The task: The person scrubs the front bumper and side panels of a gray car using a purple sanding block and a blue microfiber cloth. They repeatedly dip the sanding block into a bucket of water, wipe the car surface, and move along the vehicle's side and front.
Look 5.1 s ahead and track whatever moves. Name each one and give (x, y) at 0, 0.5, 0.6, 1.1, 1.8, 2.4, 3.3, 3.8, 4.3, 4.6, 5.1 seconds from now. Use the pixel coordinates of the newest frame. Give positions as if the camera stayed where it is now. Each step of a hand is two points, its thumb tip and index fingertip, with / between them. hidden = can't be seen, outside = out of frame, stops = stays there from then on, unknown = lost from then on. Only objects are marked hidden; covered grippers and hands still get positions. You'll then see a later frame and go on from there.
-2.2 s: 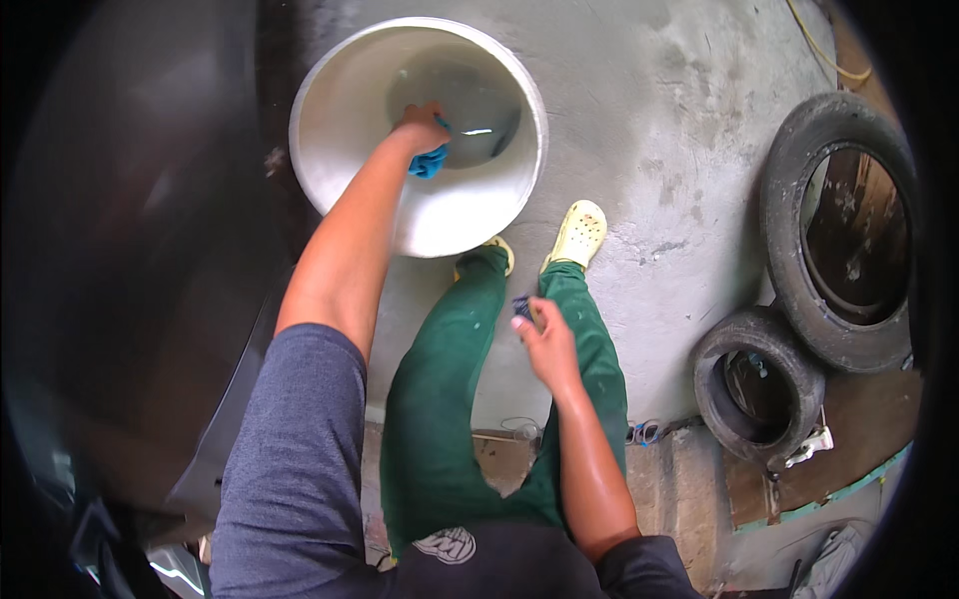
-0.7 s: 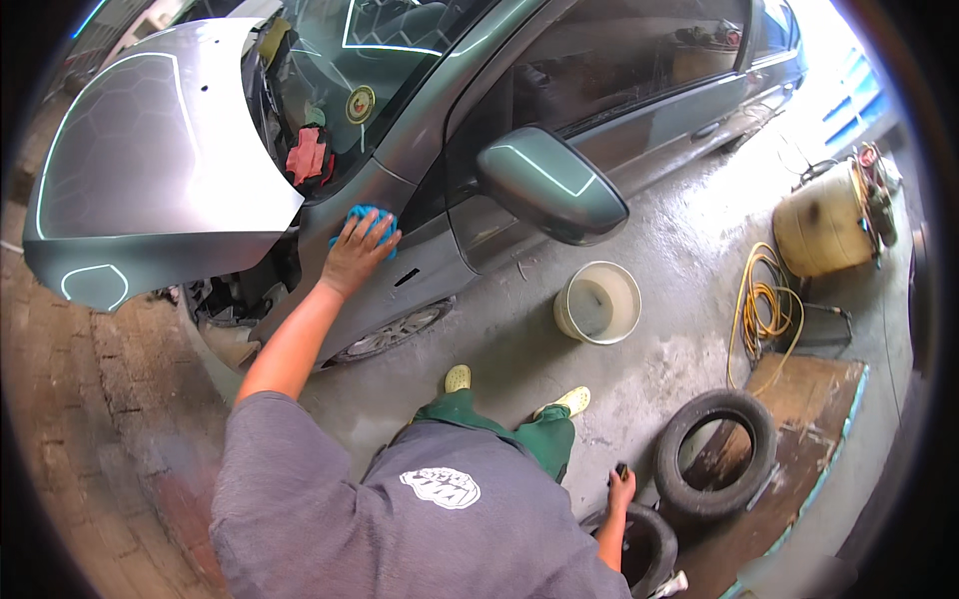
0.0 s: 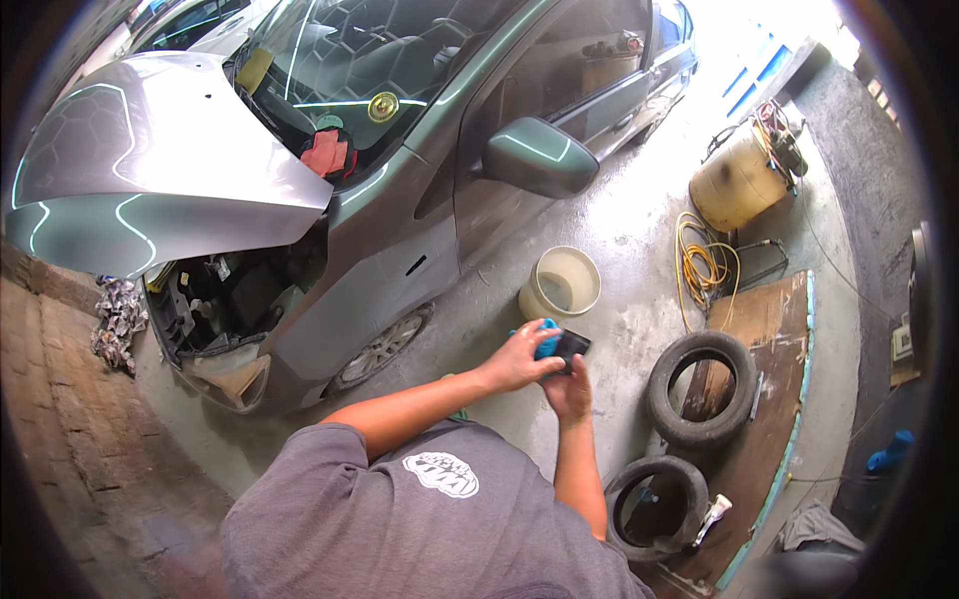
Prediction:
blue microfiber cloth: (542, 332) (584, 501) (570, 530) (556, 496) (365, 426) (351, 264) (374, 255) (371, 269) (371, 270) (375, 277) (375, 278)
purple and black sanding block: (565, 350) (585, 522) (586, 544) (583, 506) (402, 442) (333, 338) (319, 319) (315, 327) (317, 332) (401, 297) (398, 301)
left hand: (553, 360)/(549, 329) outside outside outside (363, 420)/(369, 396) (331, 278)/(353, 274) (363, 268)/(379, 258) (363, 281)/(379, 272) (362, 280)/(379, 270) (368, 286)/(380, 275) (368, 286)/(381, 275)
right hand: (577, 361)/(553, 338) (590, 524)/(579, 503) (586, 540)/(575, 518) (582, 508)/(568, 482) (418, 443)/(391, 421) (326, 340)/(343, 330) (308, 327)/(319, 317) (309, 334)/(322, 323) (311, 334)/(326, 324) (384, 303)/(397, 296) (380, 305)/(395, 299)

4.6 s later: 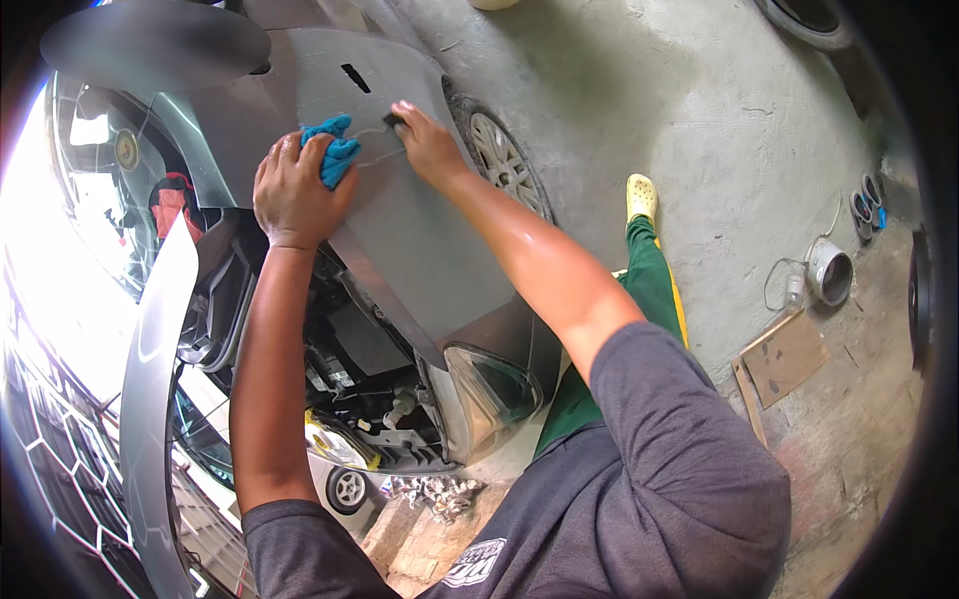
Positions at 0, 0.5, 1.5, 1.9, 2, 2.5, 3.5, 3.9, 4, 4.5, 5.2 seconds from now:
blue microfiber cloth: (330, 150) (331, 150) (332, 144) (325, 153) (328, 144) (322, 146) (254, 136) (248, 152) (260, 133) (264, 126) (249, 151)
purple and black sanding block: (397, 121) (404, 127) (389, 138) (369, 197) (360, 137) (359, 132) (304, 142) (344, 219) (304, 123) (305, 109) (325, 204)
left hand: (346, 163)/(326, 141) (345, 163)/(325, 139) (345, 161)/(325, 136) (340, 162)/(322, 137) (340, 160)/(322, 135) (332, 166)/(321, 136) (272, 151)/(253, 122) (258, 163)/(248, 133) (262, 155)/(253, 126) (269, 147)/(254, 118) (264, 159)/(249, 132)
right hand: (404, 150)/(394, 127) (407, 157)/(402, 132) (392, 174)/(388, 147) (391, 214)/(370, 192) (372, 170)/(355, 144) (370, 162)/(360, 134) (331, 172)/(310, 145) (362, 225)/(338, 200) (318, 149)/(300, 121) (326, 137)/(306, 115) (340, 192)/(320, 170)

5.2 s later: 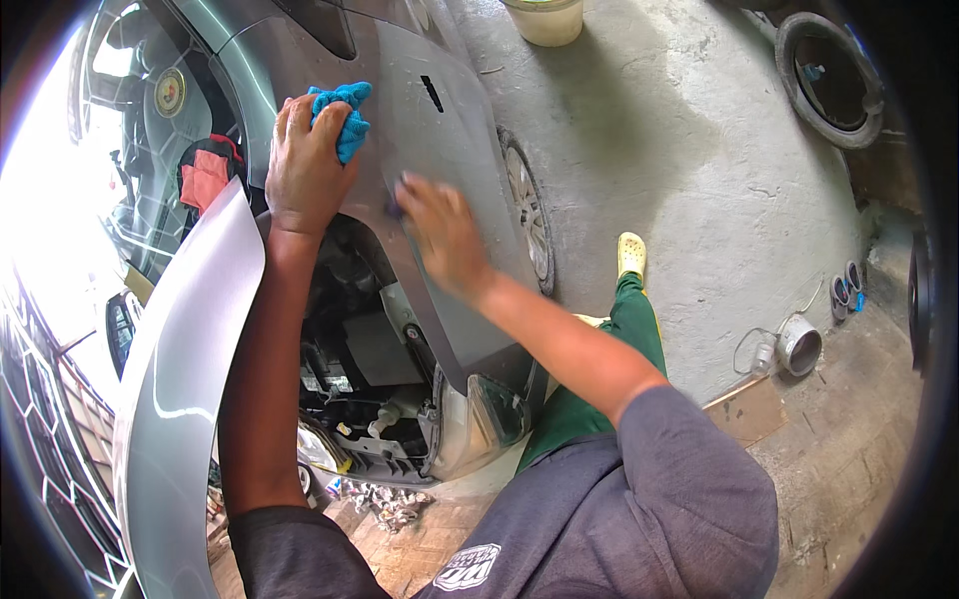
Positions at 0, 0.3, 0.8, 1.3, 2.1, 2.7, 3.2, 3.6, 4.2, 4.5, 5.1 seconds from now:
blue microfiber cloth: (342, 118) (367, 101) (363, 106) (354, 113) (362, 127) (364, 120) (362, 122) (354, 128) (354, 121) (350, 130) (352, 123)
purple and black sanding block: (399, 199) (416, 55) (402, 70) (399, 77) (421, 91) (417, 28) (412, 39) (410, 66) (414, 44) (464, 173) (466, 112)
left hand: (354, 132)/(351, 99) (369, 124)/(367, 91) (360, 129)/(360, 94) (361, 134)/(361, 102) (364, 146)/(364, 116) (366, 143)/(367, 115) (361, 147)/(362, 116) (359, 153)/(361, 120) (358, 146)/(360, 111) stops
right hand: (417, 192)/(405, 164) (419, 80)/(409, 56) (407, 93)/(400, 69) (411, 99)/(404, 74) (421, 107)/(415, 78) (421, 64)/(420, 36) (416, 70)/(414, 45) (416, 89)/(416, 56) (420, 79)/(418, 52) (465, 180)/(457, 145) (470, 152)/(464, 125)

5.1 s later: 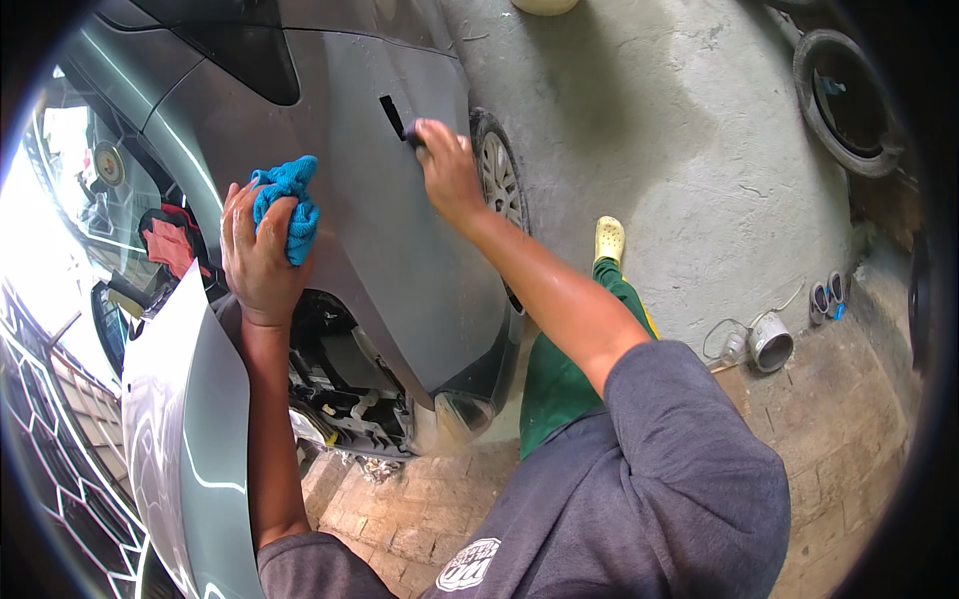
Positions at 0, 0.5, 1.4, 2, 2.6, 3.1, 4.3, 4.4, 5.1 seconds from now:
blue microfiber cloth: (288, 204) (291, 198) (286, 185) (289, 169) (787, 338) (839, 301) outside outside (660, 1)
purple and black sanding block: (415, 136) (411, 131) (419, 254) (610, 351) (862, 289) (876, 249) outside outside outside
left hand: (297, 223)/(290, 197) (300, 214)/(291, 191) (301, 193)/(284, 166) (326, 177)/(290, 151) (803, 321)/(809, 297) (876, 272)/(864, 234) outside outside outside
right hand: (421, 180)/(413, 151) (407, 165)/(413, 134) (433, 271)/(426, 246) (615, 362)/(606, 335) (861, 310)/(861, 278) (886, 271)/(884, 224) outside outside outside

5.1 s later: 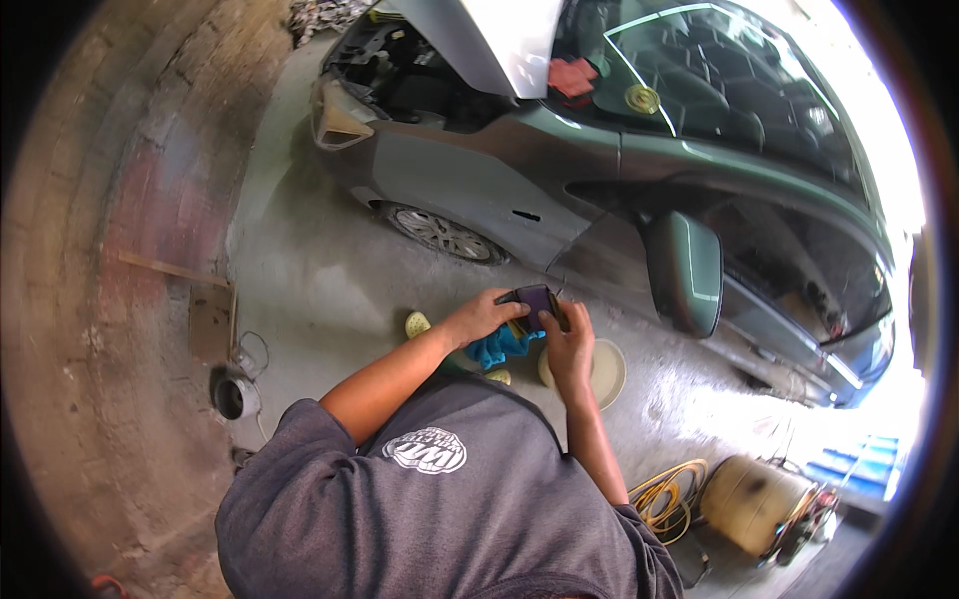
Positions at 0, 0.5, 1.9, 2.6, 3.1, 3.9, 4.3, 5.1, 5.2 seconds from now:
blue microfiber cloth: (499, 344) (447, 260) (398, 116) (391, 119) stops
purple and black sanding block: (533, 307) (451, 219) (413, 160) (427, 150) (375, 165) (448, 180) (445, 203) (418, 182) (442, 181)
left hand: (527, 304)/(531, 310) (433, 204)/(454, 215) (420, 159)/(403, 162) (413, 152)/(401, 155) (384, 158)/(376, 160) (453, 178)/(436, 182) (441, 196)/(427, 200) (418, 181)/(405, 183) (437, 179)/(423, 182)
right hand: (541, 316)/(548, 301) (457, 234)/(470, 207) (386, 103)/(385, 100) stops

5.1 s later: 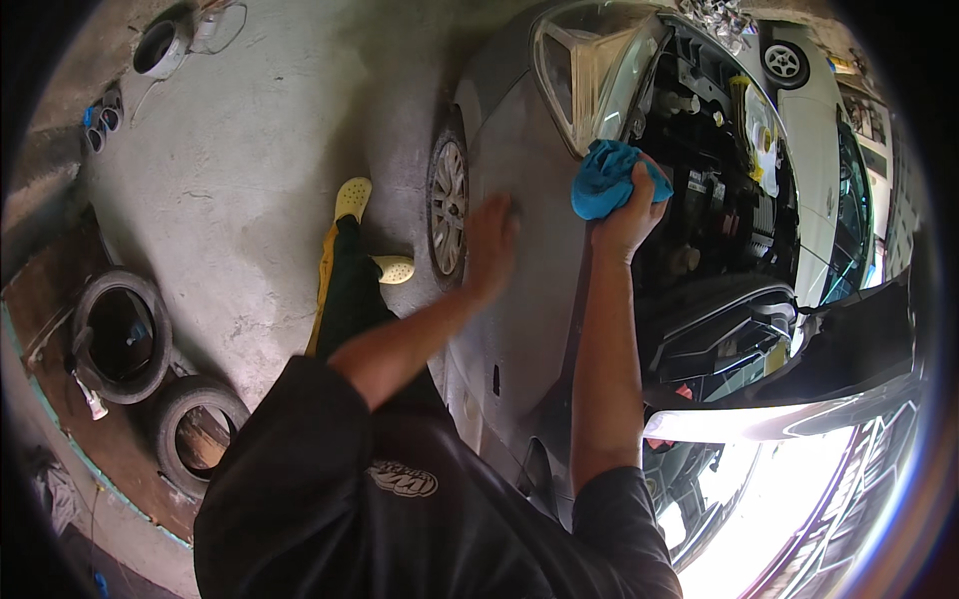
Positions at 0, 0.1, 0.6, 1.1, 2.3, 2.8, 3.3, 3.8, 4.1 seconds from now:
purple and black sanding block: (508, 211) (517, 253) (514, 167) (554, 188) (504, 142) (558, 194) (511, 144) (499, 146) (499, 188)
left hand: (510, 212)/(502, 187) (518, 245)/(509, 219) (528, 188)/(520, 168) (540, 172)/(535, 158) (525, 153)/(515, 144) (556, 185)/(547, 164) (529, 156)/(517, 141) (507, 164)/(495, 144) (504, 201)/(495, 182)

